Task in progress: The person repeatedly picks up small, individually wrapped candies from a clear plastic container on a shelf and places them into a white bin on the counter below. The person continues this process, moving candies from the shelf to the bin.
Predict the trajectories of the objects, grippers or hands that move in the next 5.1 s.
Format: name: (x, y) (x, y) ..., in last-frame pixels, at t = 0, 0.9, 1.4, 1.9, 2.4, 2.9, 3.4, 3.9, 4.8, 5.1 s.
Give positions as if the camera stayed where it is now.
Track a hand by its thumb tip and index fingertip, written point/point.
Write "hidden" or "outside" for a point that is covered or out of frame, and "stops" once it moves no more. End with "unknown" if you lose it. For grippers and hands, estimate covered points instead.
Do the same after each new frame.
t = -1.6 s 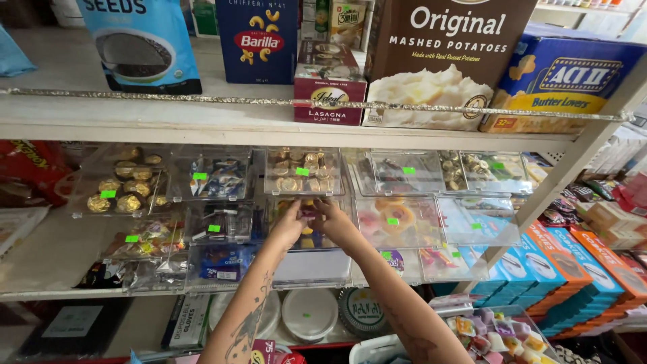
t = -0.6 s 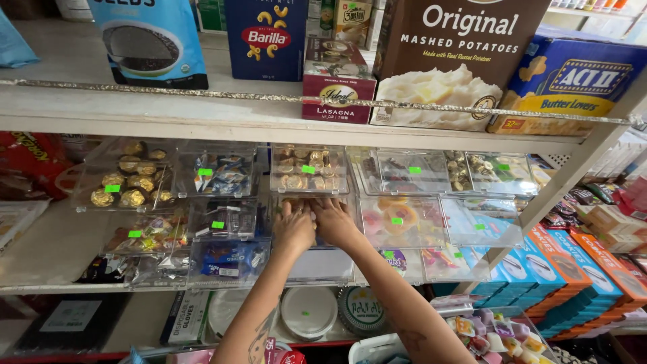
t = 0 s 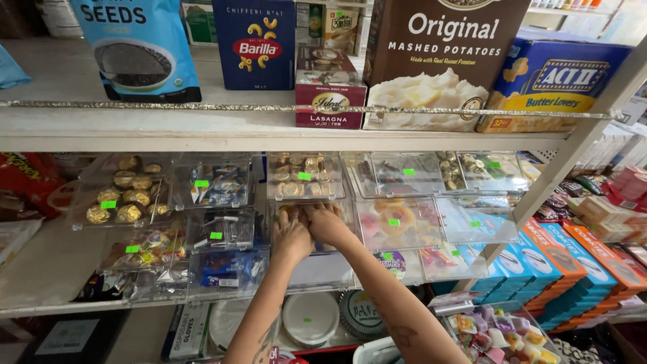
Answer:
orange jelly cup: hidden hidden hidden hidden hidden (490, 340) (498, 332) (463, 289) (320, 211) (322, 208)
left hand: (311, 238)/(303, 209) (304, 235)/(302, 213) (306, 233)/(297, 210) (302, 238)/(296, 208) (434, 324)/(426, 325) (486, 339)/(484, 327) (499, 343)/(490, 327) (464, 290)/(452, 284) (316, 224)/(320, 216) (312, 220)/(314, 205)
right hand: (306, 219)/(303, 204) (305, 223)/(298, 204) (305, 231)/(298, 204) (310, 241)/(306, 212) (462, 322)/(451, 306) (495, 350)/(498, 338) (500, 354)/(511, 332) (458, 309)/(471, 287) (321, 233)/(325, 213) (315, 222)/(318, 203)

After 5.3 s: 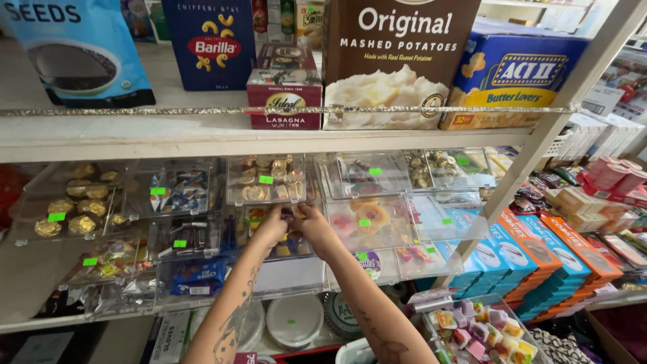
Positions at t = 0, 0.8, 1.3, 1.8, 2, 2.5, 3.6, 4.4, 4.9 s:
left hand: (292, 218)/(294, 211) (289, 216)/(293, 208) (288, 214)/(295, 210) (289, 213)/(296, 210) (288, 214)/(295, 210) (288, 213)/(295, 208) (289, 210)/(296, 207) (284, 217)/(295, 203) (289, 242)/(293, 218)
right hand: (288, 221)/(292, 206) (288, 224)/(289, 209) (284, 222)/(283, 212) (285, 228)/(289, 212) (282, 229)/(288, 212) (285, 223)/(287, 211) (281, 223)/(289, 207) (279, 226)/(289, 201) (297, 259)/(292, 230)

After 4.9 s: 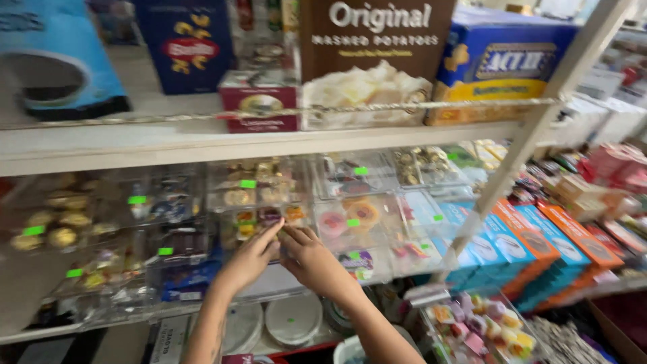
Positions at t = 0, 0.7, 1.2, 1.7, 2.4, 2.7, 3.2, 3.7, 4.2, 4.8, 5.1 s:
red jelly cup: hidden (474, 332) (461, 323) (433, 273) (262, 215) (256, 208) (252, 213) (253, 211) (251, 212) (250, 211) hidden
left hand: (278, 244)/(281, 220) (457, 326)/(462, 325) (452, 334)/(454, 324) (432, 288)/(424, 258) (270, 232)/(258, 212) (267, 219)/(257, 197) (263, 223)/(255, 200) (259, 226)/(253, 202) (260, 225)/(254, 196) (257, 222)/(259, 204) (303, 256)/(303, 232)
right hand: (284, 261)/(279, 233) (481, 334)/(479, 321) (472, 331)/(478, 316) (438, 278)/(431, 272) (278, 226)/(270, 218) (271, 213)/(262, 201) (261, 209)/(253, 195) (267, 210)/(262, 195) (268, 215)/(259, 199) (268, 222)/(252, 206) (349, 255)/(333, 238)

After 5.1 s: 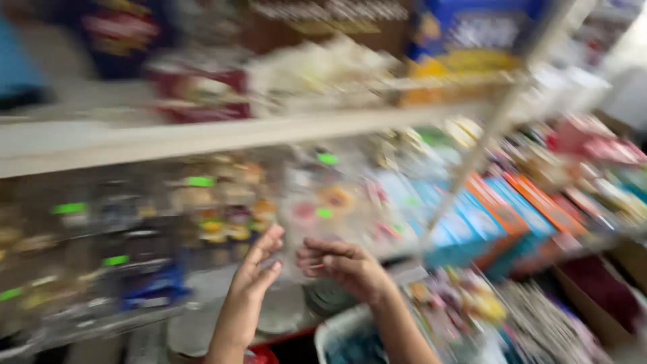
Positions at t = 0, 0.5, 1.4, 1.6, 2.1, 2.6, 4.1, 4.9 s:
purple jelly cup: hidden hidden (463, 274) (437, 256) (261, 222) (252, 204) stops
left hand: (278, 261)/(276, 232) (437, 307)/(438, 300) (460, 282)/(454, 267) (438, 268)/(426, 245) (261, 237)/(246, 222) (251, 216)/(241, 197) (247, 218)/(242, 190) (248, 211)/(250, 201)
right hand: (329, 257)/(310, 237) (465, 308)/(466, 296) (477, 275)/(475, 275) (452, 261)/(445, 256) (281, 233)/(276, 221) (265, 210)/(256, 197) (242, 218)/(241, 204) (247, 215)/(245, 205)

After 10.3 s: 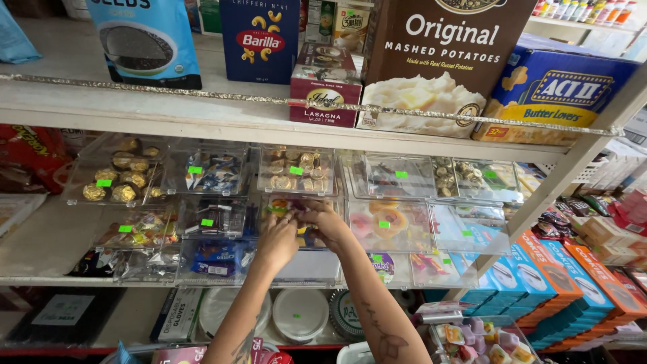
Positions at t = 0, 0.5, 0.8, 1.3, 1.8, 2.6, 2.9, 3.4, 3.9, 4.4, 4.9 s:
red jelly cup: hidden hidden hidden hidden (464, 346) (448, 305) (376, 254) (318, 210) (318, 204) (313, 207) (309, 206)
left hand: (288, 236)/(294, 220) (289, 237)/(294, 221) (287, 238)/(295, 217) (438, 334)/(434, 334) (451, 361)/(453, 358) (439, 292)/(440, 297) (379, 266)/(367, 248) (311, 222)/(308, 214) (308, 213)/(315, 200) (308, 213)/(310, 203) (308, 210)/(315, 202)
right hand: (301, 217)/(296, 205) (298, 215)/(295, 209) (301, 229)/(302, 201) (463, 352)/(459, 339) (467, 348)/(470, 349) (456, 315)/(454, 315) (392, 261)/(388, 263) (322, 234)/(321, 217) (311, 221)/(316, 202) (308, 219)/(306, 199) (306, 219)/(302, 200)

